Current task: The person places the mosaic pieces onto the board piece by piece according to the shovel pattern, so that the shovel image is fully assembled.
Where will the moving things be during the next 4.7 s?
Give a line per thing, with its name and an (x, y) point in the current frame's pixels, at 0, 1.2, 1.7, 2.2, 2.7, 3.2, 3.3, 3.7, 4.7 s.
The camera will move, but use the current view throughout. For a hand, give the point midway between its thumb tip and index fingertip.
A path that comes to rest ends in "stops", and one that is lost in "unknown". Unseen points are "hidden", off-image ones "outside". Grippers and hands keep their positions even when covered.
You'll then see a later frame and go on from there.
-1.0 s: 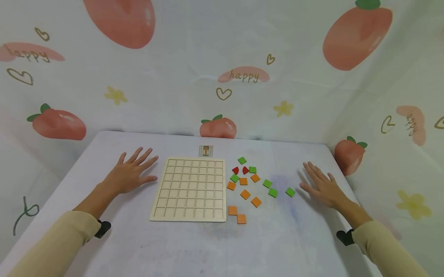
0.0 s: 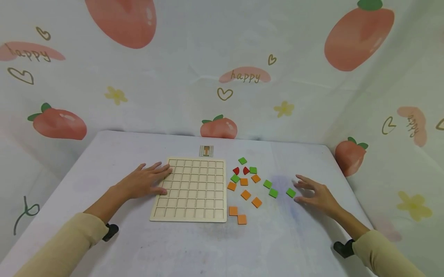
green square tile: (291, 192) (291, 193) (286, 190) (268, 191) (246, 192) (233, 194) (230, 195) (218, 201) (203, 212)
right hand: (295, 189) (290, 192) (287, 190) (267, 191) (244, 191) (230, 194) (227, 195) (215, 201) (198, 212)

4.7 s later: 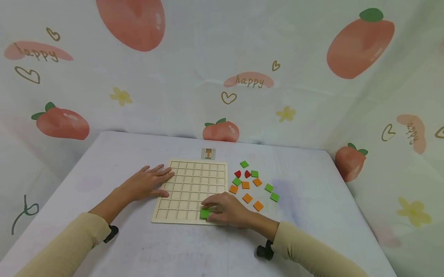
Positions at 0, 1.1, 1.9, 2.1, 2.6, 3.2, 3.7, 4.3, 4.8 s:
green square tile: (275, 197) (275, 197) (275, 197) (275, 197) (275, 197) (275, 197) (276, 197) (267, 194) (243, 193)
right hand: (200, 213) (197, 216) (230, 201) (249, 197) (279, 196) (278, 199) (277, 197) (269, 194) (244, 192)

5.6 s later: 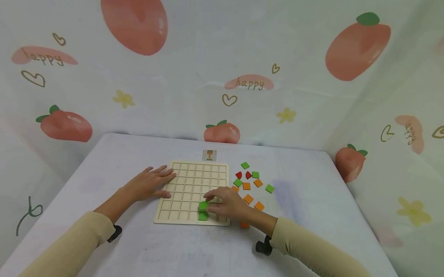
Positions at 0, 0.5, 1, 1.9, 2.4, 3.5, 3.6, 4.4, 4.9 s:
green square tile: (203, 206) (193, 214) stops
right hand: (202, 205) (190, 213) (190, 215) (190, 215) (190, 215) (236, 196) (243, 194) (272, 189) (271, 188)

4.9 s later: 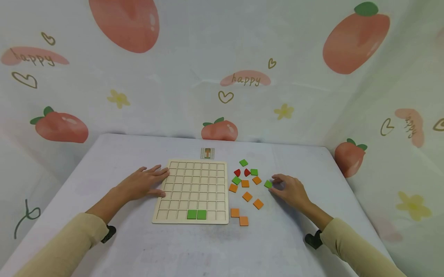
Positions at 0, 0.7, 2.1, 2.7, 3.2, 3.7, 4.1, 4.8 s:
green square tile: (268, 184) (266, 183) (204, 194) (184, 209) (182, 214) stops
right hand: (270, 185) (268, 184) (203, 194) (183, 210) (180, 214) (178, 215) (179, 216) (228, 201)

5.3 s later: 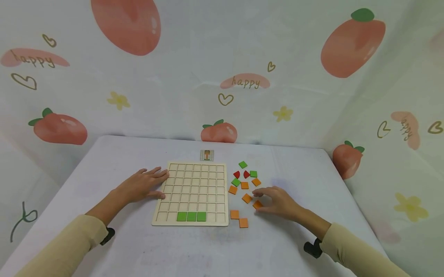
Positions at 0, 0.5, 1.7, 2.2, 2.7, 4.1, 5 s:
orange square tile: (257, 205) (258, 204) (232, 193) (211, 197) (199, 202) (193, 207) (193, 207)
right hand: (252, 205) (256, 206) (231, 194) (209, 198) (196, 202) (189, 207) (205, 204)

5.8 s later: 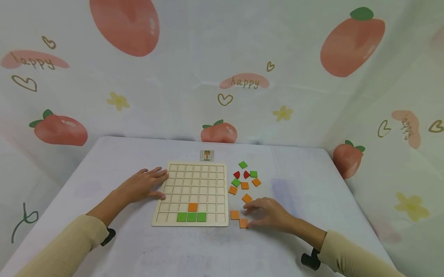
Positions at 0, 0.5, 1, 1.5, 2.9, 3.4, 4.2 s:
orange square tile: (243, 223) (243, 223) (243, 217) (228, 203) (194, 198) stops
right hand: (243, 219) (243, 222) (243, 216) (228, 203) (192, 196) stops

